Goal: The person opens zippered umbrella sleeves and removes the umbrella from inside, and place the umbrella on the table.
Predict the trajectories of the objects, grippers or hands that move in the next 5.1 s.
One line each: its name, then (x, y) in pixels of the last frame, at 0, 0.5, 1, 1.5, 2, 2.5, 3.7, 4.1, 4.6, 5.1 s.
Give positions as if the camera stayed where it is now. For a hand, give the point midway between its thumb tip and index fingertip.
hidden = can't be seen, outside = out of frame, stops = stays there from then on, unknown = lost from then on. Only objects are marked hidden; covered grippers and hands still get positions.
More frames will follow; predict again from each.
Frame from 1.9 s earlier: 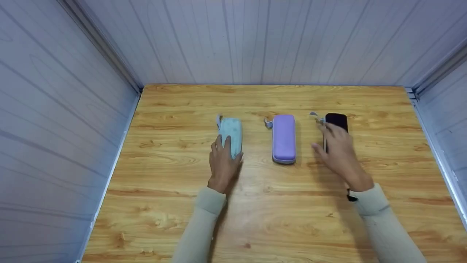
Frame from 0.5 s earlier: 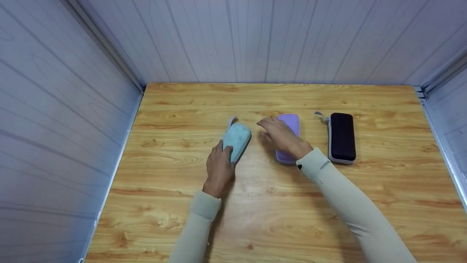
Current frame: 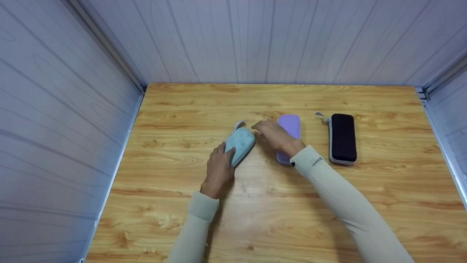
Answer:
light blue zippered umbrella case: (236, 148) (240, 152) (241, 156) (241, 157) (241, 158) (240, 156) (236, 151) stops
right hand: (253, 130) (247, 132) (246, 137) (247, 138) (248, 139) (253, 137) (257, 140) (255, 142) (250, 144) (248, 146)

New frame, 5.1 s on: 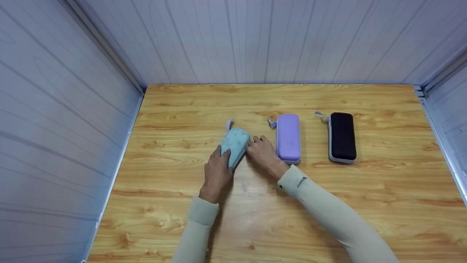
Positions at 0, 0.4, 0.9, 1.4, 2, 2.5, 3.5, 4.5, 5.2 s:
right hand: (248, 146) (248, 146) (245, 151) (246, 151) (246, 153) (246, 155) (247, 158) (246, 160) (252, 158)

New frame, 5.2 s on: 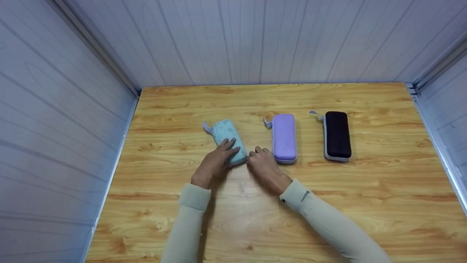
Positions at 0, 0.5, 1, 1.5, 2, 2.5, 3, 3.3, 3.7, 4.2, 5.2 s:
left hand: (234, 155) (236, 152) (238, 149) (238, 149) (238, 148) (239, 146) (240, 145) (240, 145) (230, 144) stops

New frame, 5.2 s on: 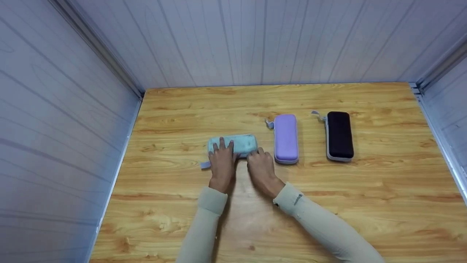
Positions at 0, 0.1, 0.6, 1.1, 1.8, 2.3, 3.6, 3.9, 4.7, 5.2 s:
left hand: (232, 145) (231, 146) (230, 145) (226, 146) (224, 147) (222, 148) (223, 148) (223, 148) (224, 145) (232, 147)
right hand: (249, 157) (250, 157) (248, 157) (243, 158) (236, 158) (232, 159) (235, 144) (237, 145) (237, 153) (237, 155)

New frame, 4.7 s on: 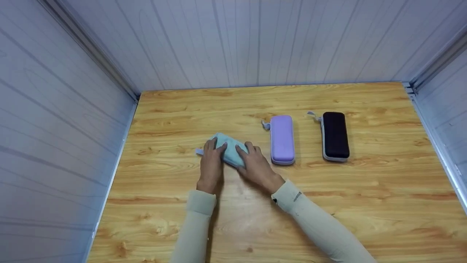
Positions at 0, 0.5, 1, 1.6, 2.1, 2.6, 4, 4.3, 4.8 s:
left hand: (221, 147) (229, 149) (229, 147) (228, 147) (236, 155) (237, 157) (219, 147) (215, 145) (207, 146)
right hand: (234, 155) (234, 156) (235, 158) (240, 160) (242, 156) (242, 155) (244, 153) (245, 151) (245, 148)

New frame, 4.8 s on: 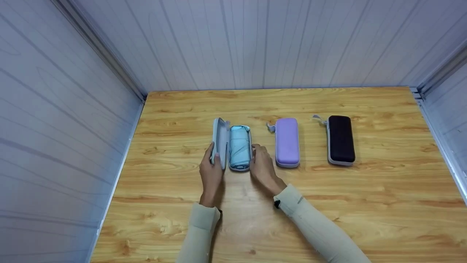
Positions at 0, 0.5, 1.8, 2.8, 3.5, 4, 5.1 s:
light blue zippered umbrella case: (231, 146) (231, 146) (230, 146) (230, 145) (229, 145) (218, 142) (203, 137)
light blue folded umbrella: (239, 148) (240, 147) (241, 147) (242, 144) (242, 133) (246, 131) (242, 136)
left hand: (213, 147) (212, 147) (212, 148) (211, 147) (208, 147) (196, 145) (180, 138)
right hand: (250, 150) (231, 151) (230, 150) (233, 147) (235, 141) (238, 139) (230, 142)

